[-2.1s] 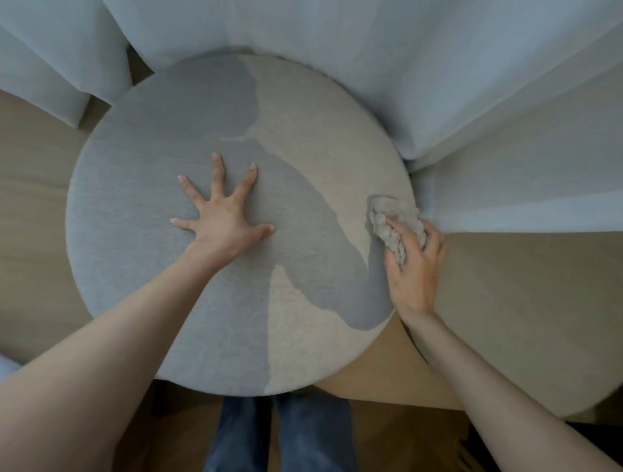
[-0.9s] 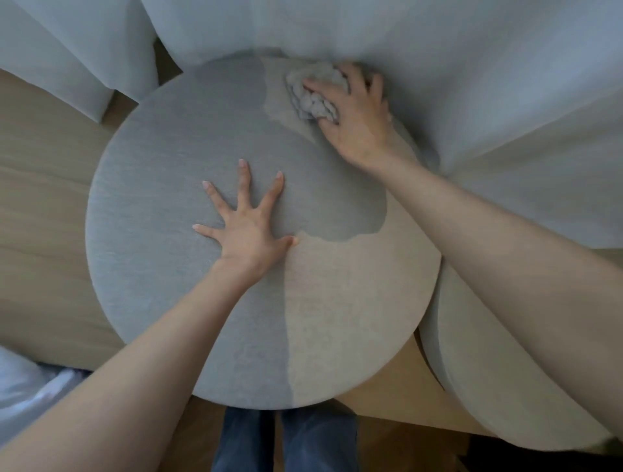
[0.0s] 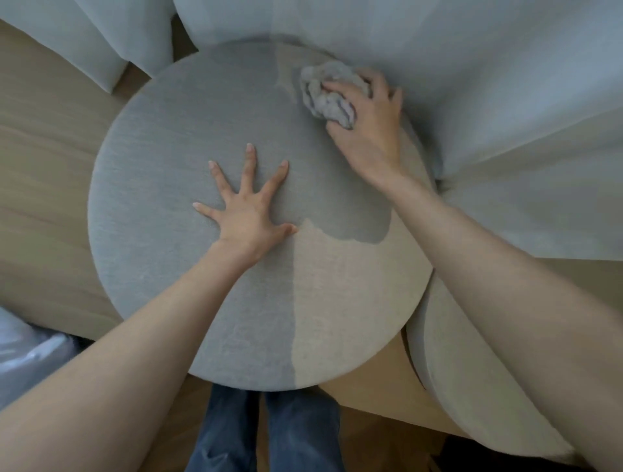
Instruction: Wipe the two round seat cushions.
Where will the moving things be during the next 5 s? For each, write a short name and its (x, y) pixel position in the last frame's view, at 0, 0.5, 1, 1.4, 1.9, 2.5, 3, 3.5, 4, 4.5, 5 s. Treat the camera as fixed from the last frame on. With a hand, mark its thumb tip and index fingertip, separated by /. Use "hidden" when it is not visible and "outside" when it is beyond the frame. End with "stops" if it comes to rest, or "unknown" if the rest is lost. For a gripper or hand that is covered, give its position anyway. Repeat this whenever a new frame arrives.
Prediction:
grey textured rag: (331, 92) (367, 251) (284, 93) (314, 246) (232, 53) (164, 75) (89, 138) (289, 56) (121, 109) (165, 81) (332, 69)
left hand: (295, 226)/(286, 161) (297, 226)/(285, 161) (246, 240)/(230, 189) (245, 243)/(226, 189) (151, 226)/(96, 186) (151, 223)/(81, 197) (152, 224)/(84, 197) (154, 221)/(85, 192) stops
right hand: (332, 112)/(328, 74) (353, 271)/(357, 260) (286, 110)/(280, 71) (307, 273)/(300, 249) (235, 75)/(229, 25) (136, 87)/(147, 79) (99, 156)/(71, 125) (290, 60)/(294, 29) (150, 117)/(119, 99) (174, 107)/(145, 74) (331, 91)/(334, 54)

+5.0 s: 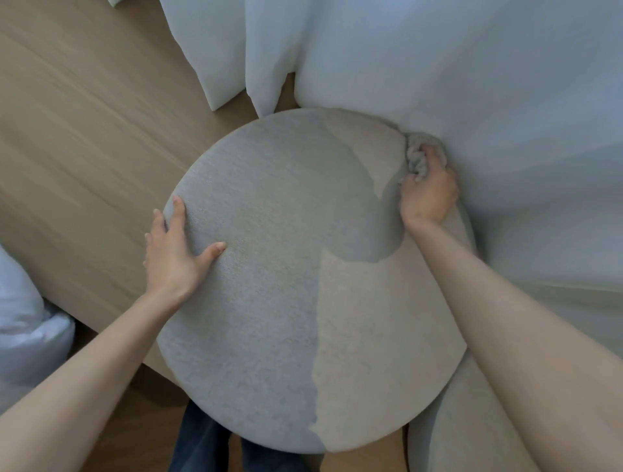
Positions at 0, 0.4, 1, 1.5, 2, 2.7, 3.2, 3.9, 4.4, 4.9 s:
grey textured rag: (422, 159) (236, 177) (269, 208) (384, 208) (430, 238) (414, 268) (413, 299) (388, 319) (417, 343) (403, 382)
left hand: (223, 239)/(172, 193) (223, 238)/(171, 193) (224, 238)/(171, 194) (222, 238)/(173, 197) (215, 258)/(176, 221) (210, 323)/(165, 284) (218, 354)/(171, 306) (225, 403)/(187, 346) (238, 417)/(193, 371) (256, 435)/(208, 391)
right hand: (415, 176)/(426, 147) (256, 207)/(226, 175) (267, 245)/(256, 208) (372, 241)/(376, 206) (425, 261)/(429, 224) (404, 295)/(412, 258) (409, 329)/(412, 292) (375, 346)/(379, 311) (409, 367)/(411, 331) (396, 414)/(403, 380)

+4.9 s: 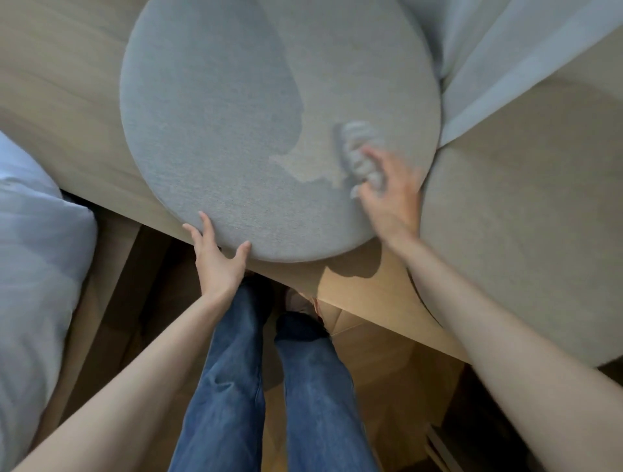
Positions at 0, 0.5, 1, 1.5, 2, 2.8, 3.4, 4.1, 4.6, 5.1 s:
grey textured rag: (362, 156) (326, 228) (341, 228) (256, 138) outside outside (132, 17) (147, 35) (190, 22) (159, 137)
left hand: (249, 240)/(198, 208) (260, 250)/(208, 210) (265, 255)/(217, 213) (182, 215)/(151, 191) (143, 140)/(116, 124) (148, 143)/(121, 121) (141, 139)/(120, 128) (150, 178)/(131, 156) (140, 175)/(132, 156) (152, 185)/(135, 159)
right hand: (365, 189)/(362, 153) (324, 253)/(314, 220) (333, 253)/(343, 218) (268, 171)/(258, 122) (194, 5)/outside outside (138, 20)/outside (160, 46)/(147, 20) (205, 38)/(191, 7) (175, 149)/(155, 130)

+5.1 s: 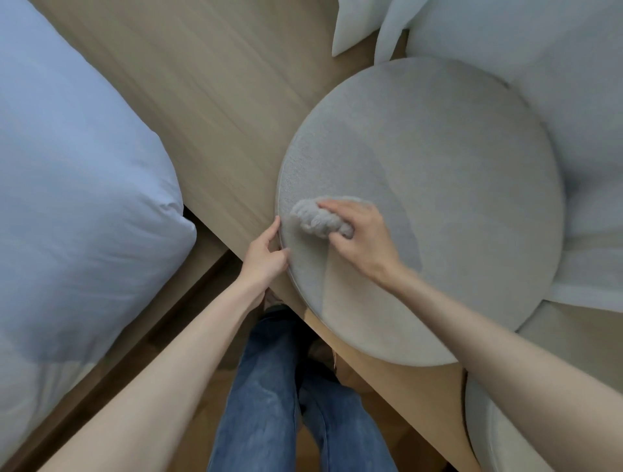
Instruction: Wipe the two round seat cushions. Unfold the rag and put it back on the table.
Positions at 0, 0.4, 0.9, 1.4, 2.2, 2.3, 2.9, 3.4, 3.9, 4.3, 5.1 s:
grey textured rag: (323, 217) (360, 194) (435, 202) (389, 267) (454, 280) (428, 289) (470, 315) (507, 343) (406, 363) outside hidden
left hand: (291, 252)/(278, 214) (297, 269)/(281, 219) (302, 306)/(285, 252) (312, 330)/(295, 273) (349, 376)/(321, 317) (354, 375)/(323, 317) (361, 386)/(334, 328) (358, 385)/(335, 328) (357, 386)/(335, 330) outside/(471, 403) unknown
right hand: (335, 235)/(320, 208) (365, 221)/(361, 186) (435, 218)/(444, 186) (396, 290)/(392, 258) (455, 300)/(461, 265) (425, 312)/(430, 277) (466, 337)/(475, 301) (500, 364)/(517, 331) (392, 383)/(406, 356) outside unknown

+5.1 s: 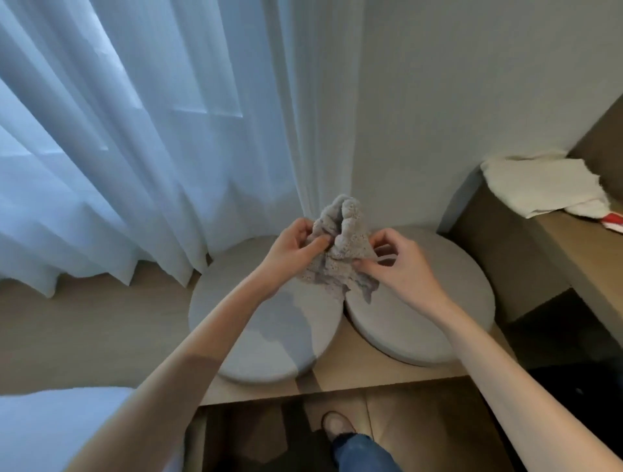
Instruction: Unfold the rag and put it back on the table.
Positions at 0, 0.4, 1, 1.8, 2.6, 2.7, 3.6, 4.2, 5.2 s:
grey textured rag: (341, 245) (396, 333) outside hidden hidden hidden hidden hidden hidden
left hand: (330, 238)/(323, 239) (380, 284)/(383, 254) outside unknown
right hand: (350, 263)/(365, 254) (462, 339)/(489, 332) unknown

